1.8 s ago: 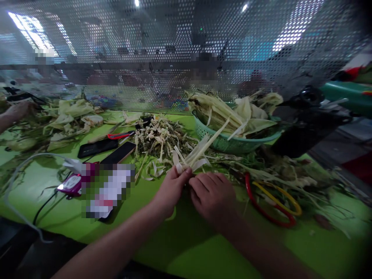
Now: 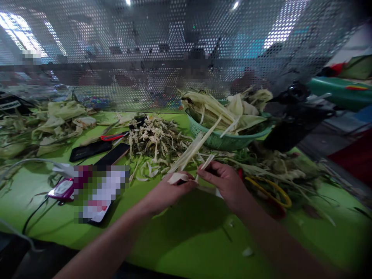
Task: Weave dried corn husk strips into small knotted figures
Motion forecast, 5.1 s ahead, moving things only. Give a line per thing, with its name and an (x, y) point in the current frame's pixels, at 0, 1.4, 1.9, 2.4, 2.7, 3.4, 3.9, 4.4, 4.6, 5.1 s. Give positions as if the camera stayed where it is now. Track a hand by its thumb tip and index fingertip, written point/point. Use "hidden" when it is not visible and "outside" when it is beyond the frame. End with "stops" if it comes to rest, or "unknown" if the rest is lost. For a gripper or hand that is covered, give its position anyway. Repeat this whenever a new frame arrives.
left hand: (196, 183)/(195, 185) (200, 186)/(207, 197) (195, 178)/(197, 182) (189, 170)/(190, 171) (193, 174)/(193, 171) (190, 169)/(191, 179) (189, 168)/(190, 170) (186, 165)/(186, 172) (185, 165)/(185, 172) (190, 168)/(188, 175)
right hand: (199, 170)/(198, 172) (204, 165)/(200, 161) (198, 171)/(203, 181) (218, 155)/(213, 150) (199, 169)/(195, 167) (201, 165)/(198, 167) (192, 177)/(195, 179) (191, 178)/(194, 180) (192, 176)/(194, 181) (197, 172)/(193, 170)

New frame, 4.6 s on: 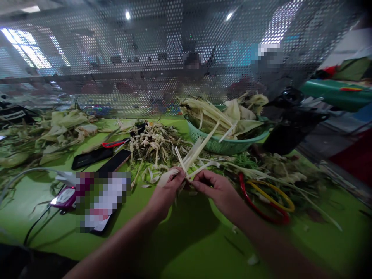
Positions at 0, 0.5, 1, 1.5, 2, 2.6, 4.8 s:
partly woven corn husk figure: (187, 172) (190, 172) (193, 174) (194, 173) (192, 173) (193, 173) hidden
left hand: (185, 171)/(185, 177) (190, 174)/(189, 181) (199, 183)/(196, 191) (210, 193)/(198, 196) (196, 179)/(197, 188) (195, 179)/(198, 183) unknown
right hand: (193, 182)/(195, 186) (197, 177)/(194, 175) (198, 175)/(198, 175) (197, 179)/(198, 180) (200, 174)/(196, 172) (201, 172)/(198, 176) (114, 222)/(102, 214)

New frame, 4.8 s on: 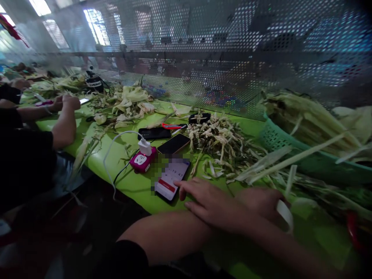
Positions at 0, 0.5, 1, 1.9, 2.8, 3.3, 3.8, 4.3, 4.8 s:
partly woven corn husk figure: hidden (281, 174) (296, 189) (284, 182) (288, 184) (287, 183) (279, 179) (292, 182) (280, 176)
right hand: (190, 203)/(176, 191) (312, 181)/(306, 173) (300, 189)/(298, 193) (317, 189)/(309, 192) (299, 208)/(289, 205) (301, 195)/(294, 192) (291, 198)/(283, 187) (298, 192)/(295, 192) (297, 190)/(283, 189)

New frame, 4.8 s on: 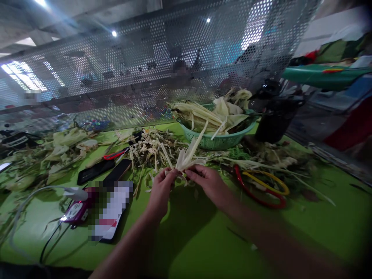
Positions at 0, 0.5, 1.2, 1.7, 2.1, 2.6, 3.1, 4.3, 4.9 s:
left hand: (177, 170)/(177, 176) (182, 176)/(180, 183) (185, 176)/(188, 183) (187, 178)/(187, 187) (188, 183)/(185, 182) (181, 178)/(179, 177) (184, 177)/(182, 179) (174, 177)/(176, 178) (184, 177)/(187, 178)
right hand: (187, 172)/(184, 174) (188, 172)/(191, 169) (187, 174)/(185, 174) (191, 169)/(190, 169) (187, 177)/(188, 178) (189, 176)/(188, 176) (191, 175)/(187, 175) (192, 172)/(193, 170) (190, 182)/(182, 171)

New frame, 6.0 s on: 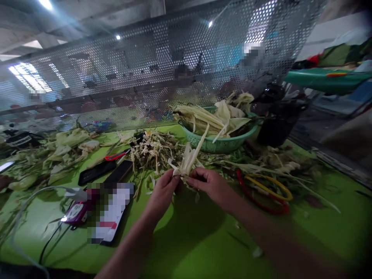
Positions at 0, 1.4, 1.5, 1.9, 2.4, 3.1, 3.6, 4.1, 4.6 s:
left hand: (181, 174)/(181, 182) (189, 185)/(188, 194) (192, 188)/(190, 197) (194, 187)/(196, 194) (191, 181)/(195, 189) (182, 177)/(184, 178) (181, 174)/(183, 174) (180, 173)/(181, 175) (177, 172)/(179, 174)
right hand: (187, 179)/(191, 182) (189, 178)/(189, 173) (188, 179)/(189, 179) (197, 168)/(196, 159) (193, 170)/(196, 175) (189, 175)/(194, 181) (185, 183)/(188, 181) (186, 180)/(191, 184) (187, 178)/(190, 181)

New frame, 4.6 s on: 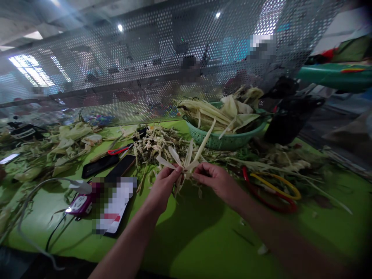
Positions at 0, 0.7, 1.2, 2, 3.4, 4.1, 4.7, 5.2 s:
partly woven corn husk figure: (185, 167) (192, 171) (192, 171) (188, 169) (193, 173) (186, 169) (190, 170) (193, 170)
left hand: (183, 167)/(184, 170) (195, 181)/(195, 180) (194, 177)/(197, 176) (186, 170)/(189, 177) (197, 178)/(199, 180) (184, 167)/(182, 175) (188, 172)/(191, 174) (195, 177)/(192, 179)
right hand: (192, 174)/(195, 177) (198, 167)/(196, 167) (199, 166)/(197, 165) (194, 172)/(192, 170) (195, 169)/(195, 168) (190, 176)/(191, 177) (195, 168)/(194, 168) (198, 166)/(196, 167)

